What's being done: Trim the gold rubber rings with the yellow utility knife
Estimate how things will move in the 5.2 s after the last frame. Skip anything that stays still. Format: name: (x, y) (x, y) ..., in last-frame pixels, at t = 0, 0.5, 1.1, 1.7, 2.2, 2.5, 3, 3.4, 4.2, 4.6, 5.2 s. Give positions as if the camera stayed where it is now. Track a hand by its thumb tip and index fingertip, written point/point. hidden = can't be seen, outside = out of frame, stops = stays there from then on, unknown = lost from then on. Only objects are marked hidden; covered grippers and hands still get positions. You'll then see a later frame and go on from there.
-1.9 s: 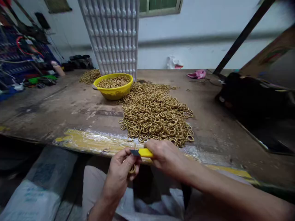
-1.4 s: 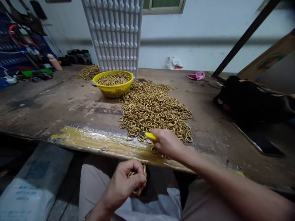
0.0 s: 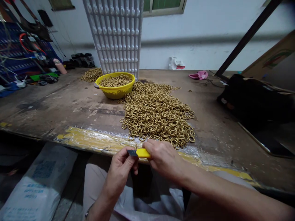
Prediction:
yellow utility knife: (142, 153) (151, 137) (144, 136) (150, 141) (143, 151) (142, 151) (133, 142) (135, 135) (149, 150) (149, 152) (152, 129)
gold rubber ring: (136, 149) (139, 169) hidden hidden hidden hidden hidden hidden hidden hidden hidden
gold rubber ring: hidden hidden hidden hidden hidden hidden hidden hidden (141, 146) (140, 148) (138, 158)
left hand: (136, 154)/(137, 157) (139, 174)/(135, 187) (134, 152)/(134, 156) (138, 147)/(137, 151) (134, 150)/(134, 153) (133, 150)/(133, 153) (120, 157)/(119, 166) (124, 155)/(124, 156) (142, 150)/(139, 152) (140, 152)/(139, 155) (136, 155)/(141, 154)
right hand: (150, 153)/(147, 154) (158, 142)/(155, 141) (144, 143)/(146, 145) (145, 145)/(150, 151) (151, 153)/(148, 152) (150, 153)/(147, 154) (140, 144)/(137, 143) (133, 143)/(135, 146) (156, 153)/(155, 155) (155, 149)/(153, 148) (158, 130)/(157, 130)

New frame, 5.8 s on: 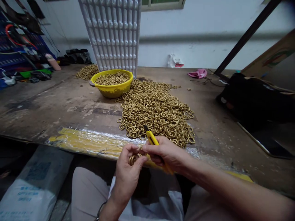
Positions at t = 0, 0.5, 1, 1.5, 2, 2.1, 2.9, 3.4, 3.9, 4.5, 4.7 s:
yellow utility knife: (153, 138) (150, 150) (146, 156) (141, 141) (146, 138) (145, 140) (143, 157) (152, 138) (148, 143) (153, 147) (155, 146)
handful of gold rubber rings: (133, 160) (129, 161) (129, 165) (129, 168) (128, 171) (128, 171) hidden hidden (131, 174) (134, 175) (135, 179)
gold rubber ring: (142, 151) (138, 151) (137, 152) (140, 165) hidden hidden hidden hidden hidden hidden hidden
gold rubber ring: hidden hidden hidden hidden (135, 148) (133, 151) (133, 152) (137, 169) (135, 164) hidden hidden
left hand: (145, 155)/(138, 149) (140, 157)/(139, 158) (138, 158)/(139, 160) (138, 163)/(137, 174) (133, 152)/(135, 149) (132, 153)/(135, 153) (134, 157)/(135, 162) (138, 174)/(134, 187) (133, 158)/(140, 159) (142, 159)/(143, 160) (144, 164)/(146, 165)
right hand: (142, 149)/(148, 153) (151, 156)/(153, 160) (154, 157)/(151, 157) (149, 143)/(145, 142) (139, 146)/(139, 150) (136, 148)/(137, 153) (152, 156)/(149, 157) (161, 142)/(158, 142) (152, 147)/(154, 145) (153, 158)/(149, 160) (149, 157)/(149, 160)

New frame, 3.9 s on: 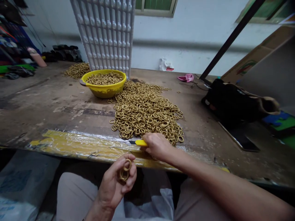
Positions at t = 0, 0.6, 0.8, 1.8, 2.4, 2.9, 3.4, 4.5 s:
yellow utility knife: (141, 143) (145, 146) (147, 145) (149, 142) (146, 141) (140, 156) (139, 159) (148, 139)
handful of gold rubber rings: (124, 174) (127, 175) (127, 179) hidden (125, 182) (123, 180) hidden (127, 159)
gold rubber ring: hidden (137, 159) (137, 161) (129, 165) hidden hidden hidden hidden
left hand: (126, 159)/(133, 159) (134, 159)/(136, 160) (137, 163)/(138, 164) (127, 168)/(129, 180) (130, 163)/(133, 159) (129, 159)/(131, 162) (130, 165)/(130, 173) (138, 153)/(137, 154)
right hand: (144, 146)/(146, 145) (145, 157)/(141, 159) (141, 156)/(142, 160) (152, 144)/(153, 146) (138, 152)/(140, 155) (143, 160)/(143, 162) (147, 151)/(144, 152) (138, 152)/(143, 154)

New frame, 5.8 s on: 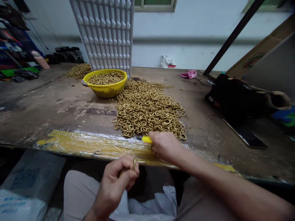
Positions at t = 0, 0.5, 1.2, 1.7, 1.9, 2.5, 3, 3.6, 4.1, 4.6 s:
yellow utility knife: (147, 139) (142, 129) (152, 128) (145, 142) (141, 148) (148, 132) (148, 134) (147, 138) (138, 152) (161, 120)
handful of gold rubber rings: (124, 169) (127, 177) (131, 163) (130, 161) (128, 162) (123, 164) (118, 166) (128, 165) (120, 160) (129, 178)
gold rubber ring: hidden hidden (139, 141) (134, 145) (133, 145) (130, 158) hidden hidden hidden hidden
gold rubber ring: hidden hidden hidden hidden hidden hidden (136, 155) (141, 156) (133, 147) (142, 173)
left hand: (135, 169)/(133, 179) (132, 161)/(137, 157) (137, 145)/(137, 144) (135, 147)/(136, 149) (134, 149)/(134, 152) (132, 166)/(134, 169) (130, 160)/(127, 156) (142, 161)/(141, 162) (133, 151)/(132, 156) (141, 174)/(137, 181)
right hand: (155, 140)/(153, 141) (148, 132)/(147, 132) (141, 139)/(145, 141) (146, 146)/(145, 149) (151, 149)/(146, 150) (144, 138)/(146, 143) (139, 149)/(139, 146) (140, 150)/(144, 153) (146, 151)/(144, 153) (159, 123)/(160, 125)

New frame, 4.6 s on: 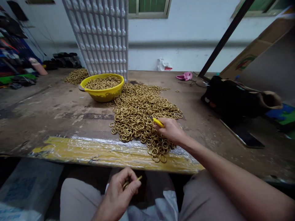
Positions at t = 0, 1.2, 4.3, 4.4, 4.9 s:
yellow utility knife: (158, 123) (140, 153) (155, 128) (153, 131) (150, 140)
gold rubber ring: hidden hidden (144, 141) (143, 146) (144, 157)
left hand: (139, 180)/(135, 188) (133, 153)/(136, 161) (141, 167)/(144, 171) (140, 160)/(140, 161) (143, 157)/(139, 156)
right hand: (156, 126)/(157, 128) (147, 154)/(143, 156) (147, 142)/(149, 141) (146, 146)/(149, 145) (150, 157)/(151, 155)

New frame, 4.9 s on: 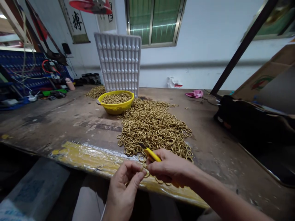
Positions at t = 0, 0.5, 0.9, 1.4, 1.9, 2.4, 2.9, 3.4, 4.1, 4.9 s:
yellow utility knife: (153, 155) (157, 155) (153, 161) (154, 158) (149, 166) (144, 173) (143, 175) (157, 135) (152, 148) (143, 165)
gold rubber ring: (145, 172) (147, 170) hidden hidden hidden (136, 172) (134, 171) (139, 177) hidden hidden
gold rubber ring: hidden hidden hidden hidden hidden hidden hidden hidden (145, 164) (136, 160)
left hand: (145, 172)/(141, 171) (145, 173)/(147, 175) (147, 173)/(149, 179) (145, 173)/(147, 179) (145, 179)/(145, 183) (135, 175)/(135, 183) (135, 174)/(135, 182) (139, 175)/(138, 186) (145, 168)/(146, 165) (136, 165)/(136, 172)
right hand: (151, 173)/(153, 172) (151, 172)/(146, 163) (142, 173)/(144, 174) (141, 169)/(146, 177) (147, 176)/(151, 183) (150, 177)/(148, 178) (146, 172)/(146, 174) (158, 138)/(159, 140) (146, 160)/(153, 164) (148, 164)/(146, 165)

